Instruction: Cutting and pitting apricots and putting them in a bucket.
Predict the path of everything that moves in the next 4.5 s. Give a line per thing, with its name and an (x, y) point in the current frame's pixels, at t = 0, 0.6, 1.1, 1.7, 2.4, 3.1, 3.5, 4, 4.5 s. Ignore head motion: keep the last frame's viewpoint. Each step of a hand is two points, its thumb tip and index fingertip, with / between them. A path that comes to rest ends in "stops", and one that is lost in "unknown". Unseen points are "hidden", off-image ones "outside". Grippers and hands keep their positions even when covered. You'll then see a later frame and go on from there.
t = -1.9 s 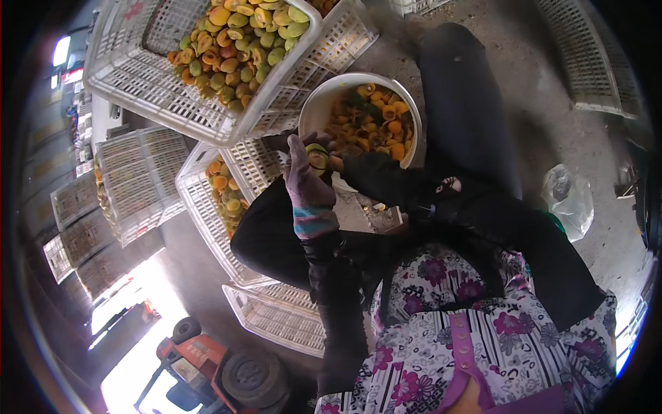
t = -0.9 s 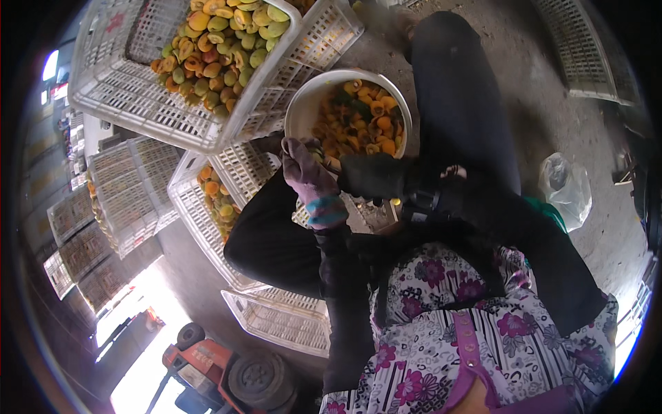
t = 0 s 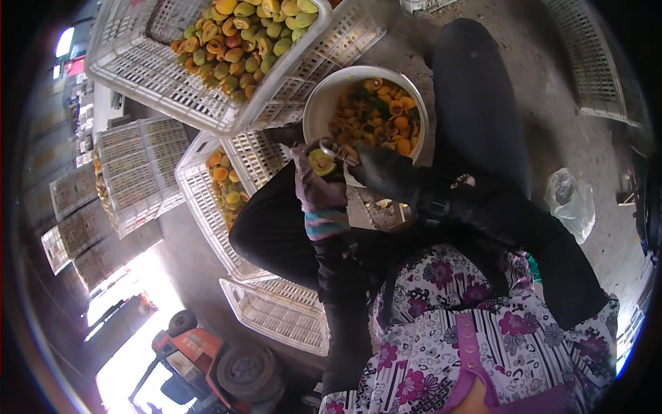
wooden-handled pitting knife: (340, 153) (343, 160) (347, 155) (334, 158) (334, 150) (389, 132) (382, 134) (338, 152) (338, 167)
green apricot half: (322, 161) (328, 153) (333, 141) (323, 143) (305, 154) hidden hidden hidden hidden
yellow apricot half: hidden hidden hidden hidden hidden hidden (257, 41) (311, 148) (315, 170)
left hand: (289, 153)/(313, 141) (299, 141)/(321, 136) (312, 125)/(324, 126) (301, 120)/(324, 121) (294, 135)/(296, 131) (261, 10)/(264, 9) (250, 36)/(253, 34) (275, 139)/(306, 126) (277, 155)/(314, 145)
right hand: (349, 167)/(357, 153) (351, 166)/(349, 163) (352, 183)/(356, 188) (344, 170)/(345, 163) (341, 173)/(342, 157) (387, 148)/(392, 125) (388, 153)/(388, 132) (349, 172)/(346, 145) (350, 186)/(350, 162)

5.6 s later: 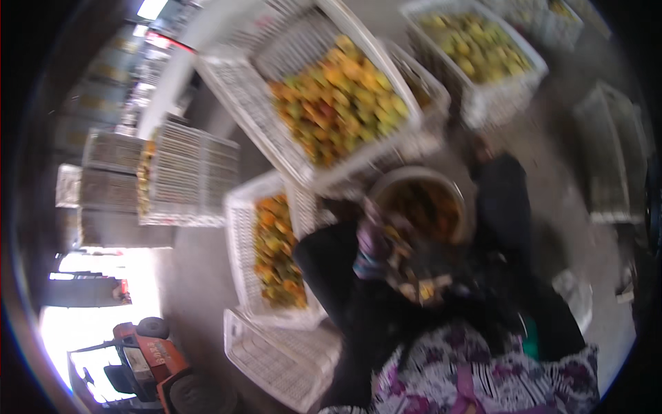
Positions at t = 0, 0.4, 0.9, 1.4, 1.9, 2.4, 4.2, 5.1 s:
wooden-handled pitting knife: (402, 255) (406, 256) (432, 243) (432, 236) (410, 230) (406, 238) (422, 249) (410, 239)
orange apricot half: hidden hidden hidden (317, 139) (391, 218) (396, 224) hidden hidden
yellow-green apricot half: hidden hidden hidden hidden hidden hidden (313, 148) (390, 232)
left hand: (382, 221)/(387, 212) (358, 208)/(376, 214) (303, 153)/(303, 149) (314, 136)/(317, 134) (369, 205)/(392, 202) (380, 213)/(393, 211) (312, 147)/(314, 147) (369, 218)/(395, 217)
right hand: (406, 269)/(399, 264) (408, 259)/(404, 244) (441, 249)/(437, 240) (440, 246)/(438, 233) (412, 248)/(417, 225) (411, 250)/(416, 245) (426, 262)/(429, 246) (414, 256)/(421, 241)

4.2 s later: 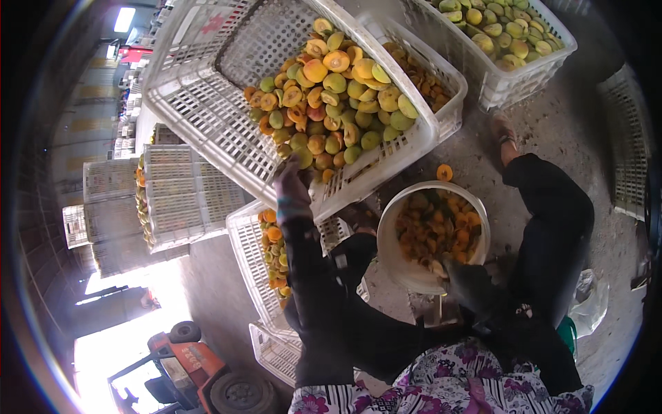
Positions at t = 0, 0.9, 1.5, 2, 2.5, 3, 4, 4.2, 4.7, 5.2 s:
wooden-handled pitting knife: (438, 268) (424, 272) (418, 274) (416, 286) (448, 255) (442, 269) (421, 272) (422, 275) (422, 275) (426, 286)
yellow-green apricot half: (301, 157) (401, 265) (406, 263) (404, 279) hidden hidden hidden hidden hidden hidden
left hand: (298, 158)/(302, 154) (375, 256)/(406, 245) (383, 255)/(403, 244) (386, 261)/(411, 259) (286, 260)/(304, 235) (317, 148)/(306, 145) (382, 271)/(403, 250) (383, 273)/(404, 254) (387, 270)/(404, 254) (397, 262)/(409, 249)
right hand: (442, 283)/(446, 264) (428, 291)/(436, 271) (423, 295)/(428, 291) (425, 310)/(429, 312) (447, 270)/(446, 262) (449, 281)/(453, 272) (430, 288)/(437, 268) (435, 285)/(442, 272) (434, 285)/(440, 276) (429, 312)/(426, 309)

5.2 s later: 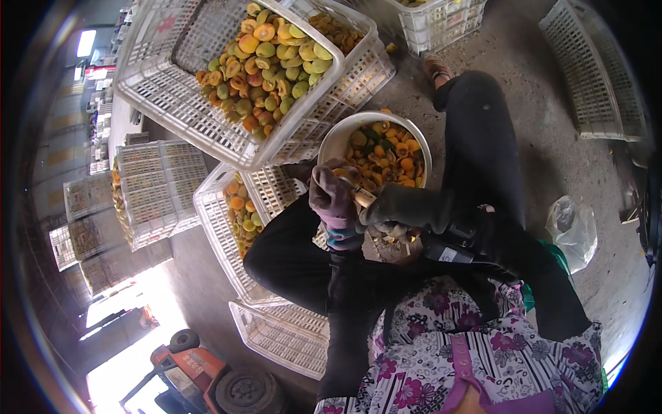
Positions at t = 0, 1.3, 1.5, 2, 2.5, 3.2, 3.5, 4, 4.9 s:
wooden-handled pitting knife: (361, 197) (389, 181) (371, 166) (359, 180) (359, 183) (360, 195) (365, 197) (356, 200) (387, 195)
yellow-green apricot half: hidden (281, 110) (294, 142) (334, 174) (339, 171) (342, 179) (348, 174) (338, 180) hidden
left hand: (320, 168)/(338, 164) (283, 106)/(287, 101) (271, 142)/(289, 127) (302, 170)/(332, 158) (322, 162)/(337, 160) (317, 184)/(338, 162) (348, 182)/(338, 166) (312, 168)/(341, 163) (290, 86)/(290, 86)
right hand: (369, 222)/(369, 224) (400, 193)/(403, 183) (382, 185)/(386, 168) (372, 197)/(375, 181) (364, 200)/(372, 193) (369, 216)/(365, 226) (374, 222)/(371, 226) (360, 212)/(359, 201) (399, 208)/(401, 197)

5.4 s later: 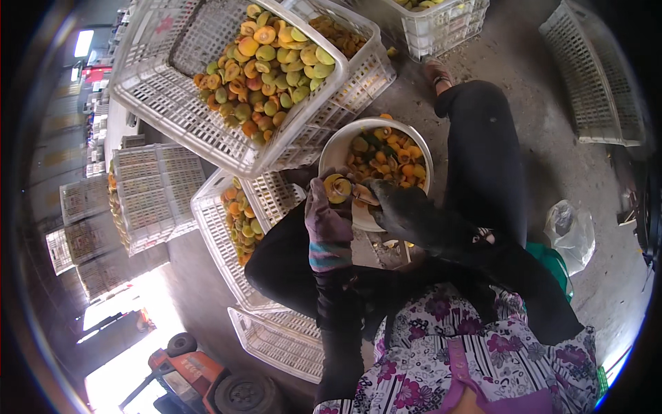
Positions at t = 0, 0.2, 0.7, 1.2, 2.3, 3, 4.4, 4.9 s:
wooden-handled pitting knife: (363, 193) (362, 199) (363, 198) hidden hidden (388, 176) (392, 201) (386, 195)
yellow apricot half: (337, 188) (342, 195) (342, 197) hidden hidden (380, 150) hidden hidden
left hand: (311, 181)/(334, 169) (318, 189)/(338, 176) (317, 191)/(338, 181) (330, 195)/(318, 182) (361, 158)/(350, 150) (356, 147)/(376, 143) (274, 155)/(269, 137) (291, 103)/(288, 100)
right hand: (376, 211)/(373, 187) (375, 213)/(376, 196) (377, 213)/(381, 203) (366, 212)/(372, 202) (395, 195)/(395, 192) (387, 193)/(388, 187) (405, 206)/(404, 200) (385, 204)/(388, 191)

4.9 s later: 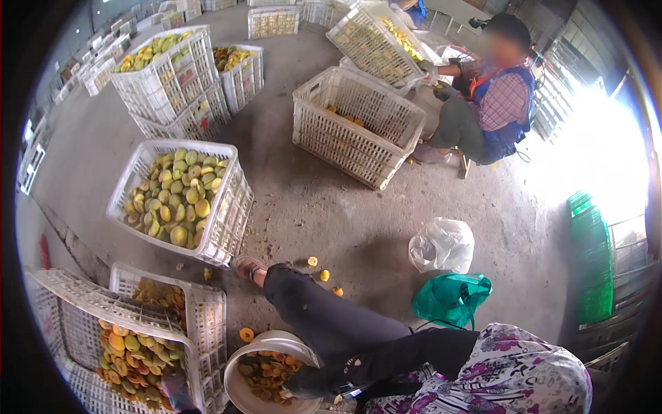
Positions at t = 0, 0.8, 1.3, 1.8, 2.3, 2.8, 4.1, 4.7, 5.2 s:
wooden-handled pitting knife: (288, 396) (269, 405) (268, 403) (266, 401) (265, 400) (288, 398) (300, 394) (261, 399) (260, 394)
green apricot half: hidden (253, 412) (265, 410) (265, 404) (265, 398) (264, 392) hidden hidden hidden
left hand: (173, 371)/(169, 368) outside/(239, 399) (263, 404)/(248, 398) (243, 384)/(235, 378) (242, 390)/(236, 383) (242, 400)/(242, 385) (170, 359)/(156, 358) outside/(226, 407) outside/(244, 410)
right hand: (297, 394)/(290, 384) (284, 413)/(270, 399) (284, 398)/(267, 386) (271, 396)/(260, 391) (283, 413)/outside (320, 407)/(315, 410) (312, 392)/(309, 388) (276, 409)/(267, 399) (282, 411)/(274, 397)

